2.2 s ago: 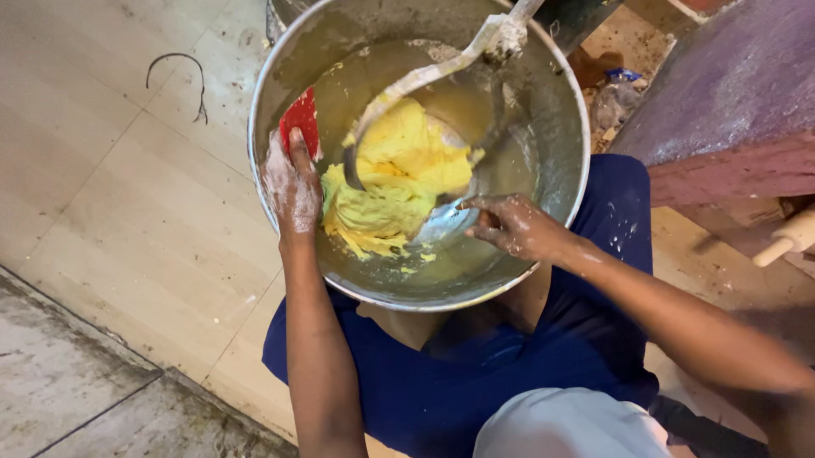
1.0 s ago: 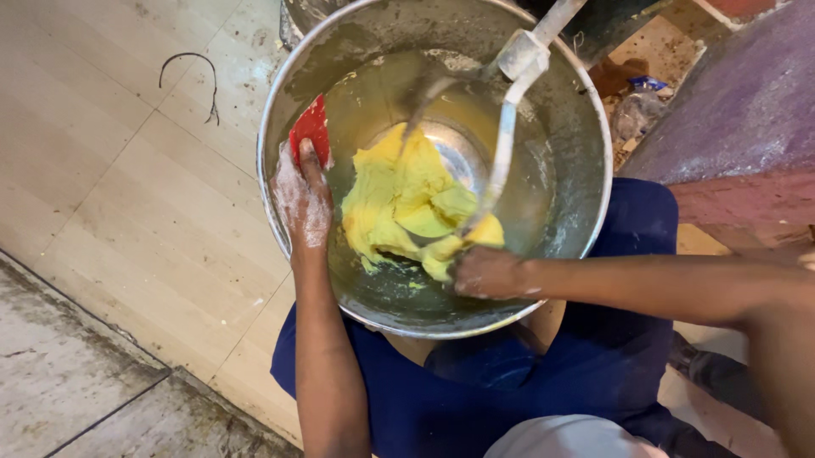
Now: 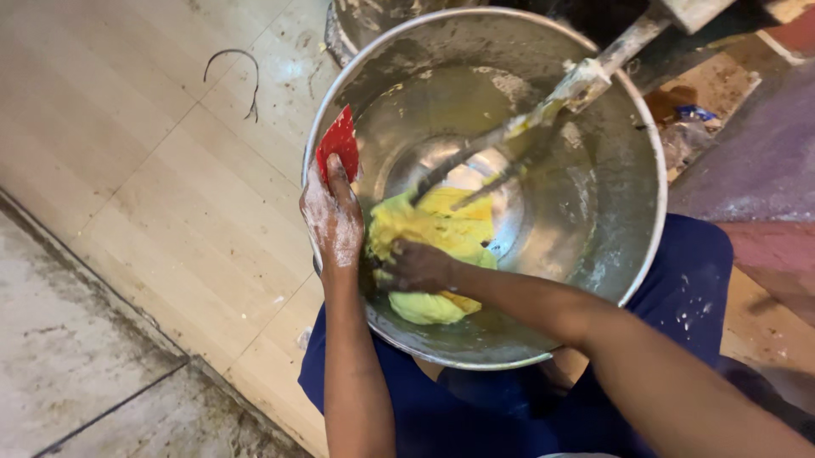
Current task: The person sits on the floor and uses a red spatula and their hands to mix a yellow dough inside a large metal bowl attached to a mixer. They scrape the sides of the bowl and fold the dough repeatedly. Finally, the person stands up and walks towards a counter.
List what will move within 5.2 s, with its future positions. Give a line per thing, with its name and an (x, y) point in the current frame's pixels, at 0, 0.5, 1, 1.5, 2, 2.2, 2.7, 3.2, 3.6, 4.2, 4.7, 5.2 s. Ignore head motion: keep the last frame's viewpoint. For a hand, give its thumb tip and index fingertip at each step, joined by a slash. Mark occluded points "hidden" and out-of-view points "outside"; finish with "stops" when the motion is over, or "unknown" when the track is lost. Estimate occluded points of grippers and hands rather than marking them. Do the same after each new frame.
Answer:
red plastic dough scraper: (337, 148) (324, 146) (337, 152) (324, 149) (377, 151) (443, 167) (488, 305) (403, 287) (362, 213) (537, 313) (396, 272) (376, 273)
yellow dough: (433, 252) (425, 258) (421, 251) (403, 230) (413, 260) (413, 260) (413, 260) (425, 217) (421, 198) (435, 221) stops
left hand: (332, 157)/(332, 151) (319, 159)/(322, 153) (330, 162)/(328, 155) (316, 157)/(316, 150) (368, 158)/(371, 147) (448, 211)/(438, 167) (353, 181)/(334, 159) (348, 190)/(331, 169) (326, 191)/(319, 165) (336, 186)/(328, 162) (337, 191)/(315, 152) (330, 182)/(320, 155)
right hand: (401, 286)/(384, 280) (444, 321)/(409, 263) (383, 261)/(413, 283) (354, 234)/(356, 243) (451, 239)/(452, 200) (426, 202)/(453, 138) (482, 317)/(465, 306) (408, 295)/(398, 283) (356, 220)/(355, 223) (546, 319)/(519, 324) (413, 275)/(405, 268) (373, 286)/(382, 269)

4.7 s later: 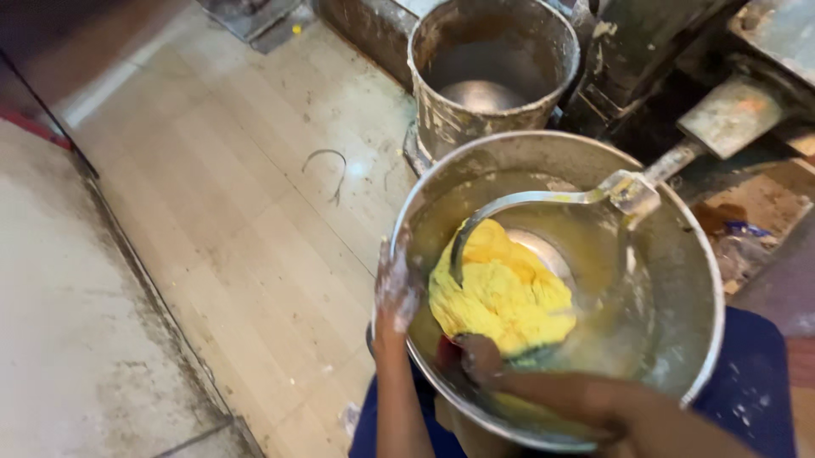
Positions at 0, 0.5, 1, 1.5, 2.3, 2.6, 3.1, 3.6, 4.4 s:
red plastic dough scraper: (448, 350) (434, 343) (439, 204) (440, 257) (536, 263) (503, 274) (452, 245) (443, 240) (431, 237)
yellow dough: (499, 290) (499, 290) (499, 290) (521, 298) (532, 359) (532, 359) (507, 308) (497, 302) (505, 304)
left hand: (417, 260)/(404, 227) (414, 251)/(407, 231) (405, 252)/(406, 226) (405, 250)/(408, 235) (542, 315)/(533, 270) (492, 266)/(492, 264) (442, 239)/(433, 235) (437, 235)/(429, 237) (424, 234)/(422, 237)
right hand: (465, 355)/(457, 348) (432, 355)/(440, 341) (433, 224)/(438, 224) (434, 265)/(428, 265) (543, 269)/(543, 232) (535, 258)/(526, 254) (577, 367)/(584, 366) (514, 304)/(514, 289) (582, 349)/(589, 335)

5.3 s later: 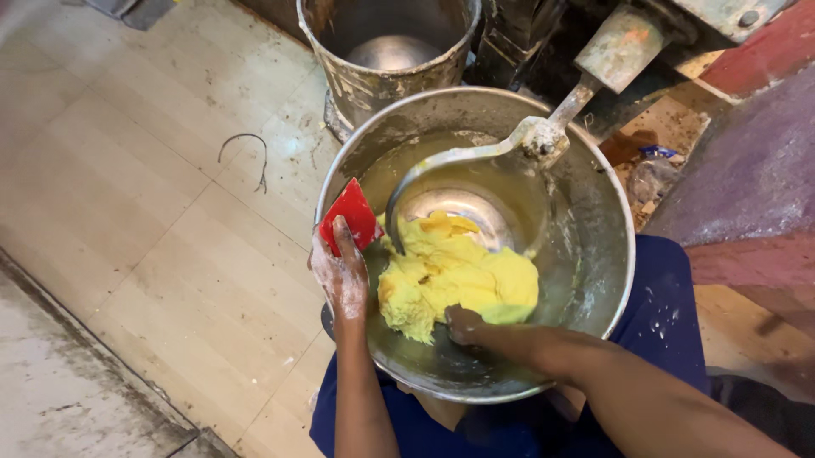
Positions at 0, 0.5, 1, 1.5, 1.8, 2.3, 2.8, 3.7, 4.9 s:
red plastic dough scraper: (349, 220) (294, 233) (315, 232) (346, 228) (350, 223) (334, 219) (332, 215) (267, 234) (353, 214)
yellow dough: (452, 277) (395, 287) (434, 265) (434, 265) (434, 265) (459, 260) (452, 253) (418, 243) (453, 256)
left hand: (337, 220)/(341, 223) (275, 237)/(282, 232) (299, 234)/(300, 230) (341, 224)/(338, 224) (346, 222)/(345, 225) (322, 220)/(325, 223) (319, 218)/(325, 222) (248, 240)/(255, 237) (346, 214)/(340, 213)
right hand: (448, 328)/(448, 317) (374, 235)/(371, 228) (549, 259)/(550, 274) (518, 321)/(532, 311) (537, 321)/(546, 309) (545, 322)/(552, 309) (479, 309)/(484, 302) (439, 96)/(414, 153) (532, 311)/(521, 289)

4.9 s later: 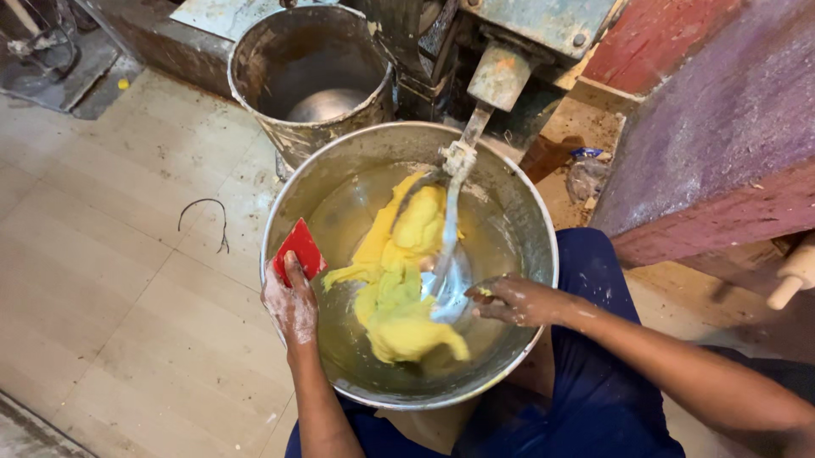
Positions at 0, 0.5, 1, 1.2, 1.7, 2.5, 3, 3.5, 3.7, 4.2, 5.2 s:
red plastic dough scraper: (298, 254) (294, 254) (292, 253) (286, 251) (209, 291) (272, 261) (253, 271) (279, 264) (279, 263) (284, 253) (246, 271)
yellow dough: (401, 277) (413, 285) (419, 278) (424, 295) (338, 285) (407, 276) (407, 276) (407, 276) (407, 276) (436, 308) (362, 287)
left hand: (290, 254)/(287, 256) (284, 256)/(288, 258) (282, 255)/(283, 255) (277, 256)/(283, 260) (189, 300)/(190, 298) (263, 265)/(265, 268) (243, 274)/(254, 274) (268, 265)/(273, 267) (269, 262)/(271, 262) (273, 254)/(276, 259) (231, 275)/(241, 274)
right hand: (478, 315)/(469, 297) (506, 335)/(501, 314) (464, 292)/(445, 286) (476, 334)/(456, 319) (318, 262)/(323, 227) (358, 329)/(371, 341) (332, 256)/(334, 274) (488, 338)/(493, 325) (503, 326)/(483, 300) (467, 328)/(452, 327) (404, 372)/(382, 366)

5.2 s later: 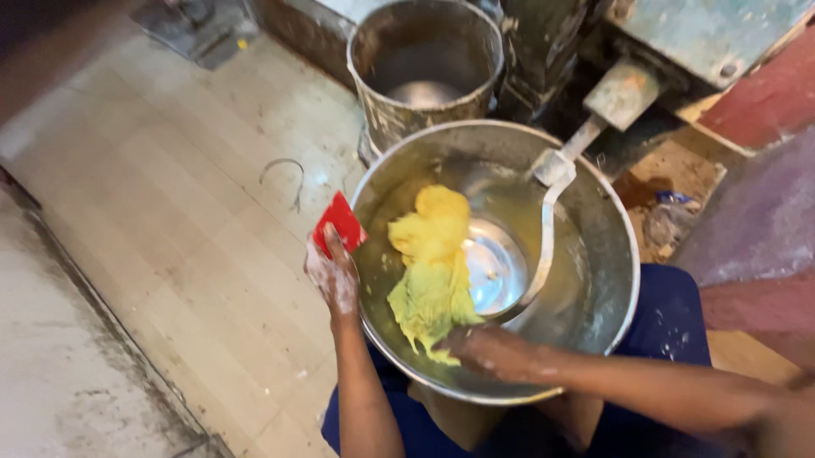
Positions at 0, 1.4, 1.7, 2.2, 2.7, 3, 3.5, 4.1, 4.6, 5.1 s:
red plastic dough scraper: (337, 226) (366, 223) (367, 220) (351, 219) (353, 229) (371, 252) (378, 271) (377, 270) (376, 276) (497, 300)
yellow dough: (430, 270) (462, 297) (469, 287) (466, 312) (427, 296) (422, 315) (474, 318) (458, 303) (499, 395) outside
left hand: (327, 226)/(331, 229) (360, 221)/(356, 226) (363, 220)/(359, 223) (341, 217)/(347, 225) (345, 229)/(348, 231) (365, 254)/(368, 253) (375, 271)/(372, 271) (374, 270)/(369, 267) (372, 275)/(368, 274) (505, 349)/(482, 297)
right hand: (456, 359)/(437, 347) (527, 367)/(537, 361) (490, 315)/(494, 314) (446, 348)/(452, 334) (423, 332)/(442, 305) (467, 334)/(456, 323) (537, 340)/(538, 324) (486, 301)/(487, 261) (457, 356)/(438, 324) (502, 350)/(488, 287)

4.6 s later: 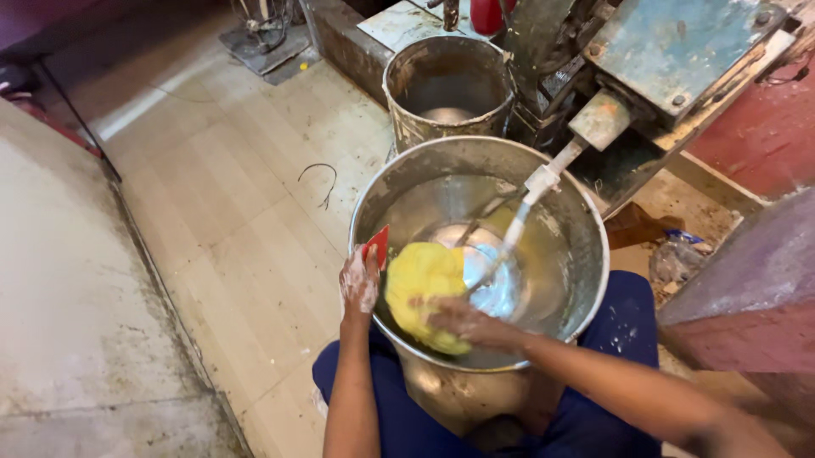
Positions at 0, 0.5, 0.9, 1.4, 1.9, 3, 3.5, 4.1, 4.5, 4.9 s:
red plastic dough scraper: (376, 249) (471, 277) (518, 267) (490, 266) (403, 215) (389, 258) (433, 273) (525, 263) (550, 271) (546, 262)
yellow dough: (427, 293) (493, 350) (493, 350) (493, 350) (462, 258) (470, 303) (470, 303) (470, 303) (463, 265) (476, 273)
left hand: (372, 246)/(370, 248) (476, 327)/(462, 278) (393, 284)/(381, 266) (473, 267)/(469, 250) (393, 217)/(386, 218) (382, 258)/(379, 256) (422, 269)/(412, 266) (437, 286)/(423, 271) (466, 322)/(457, 301) (486, 319)/(482, 287)
right hand: (432, 325)/(422, 300) (462, 308)/(462, 262) (518, 275)/(508, 270) (491, 270)/(486, 255) (490, 329)/(456, 310) (524, 313)/(531, 309) (490, 317)/(506, 265) (527, 278)/(525, 272) (569, 281)/(559, 265) (560, 281)/(560, 266)

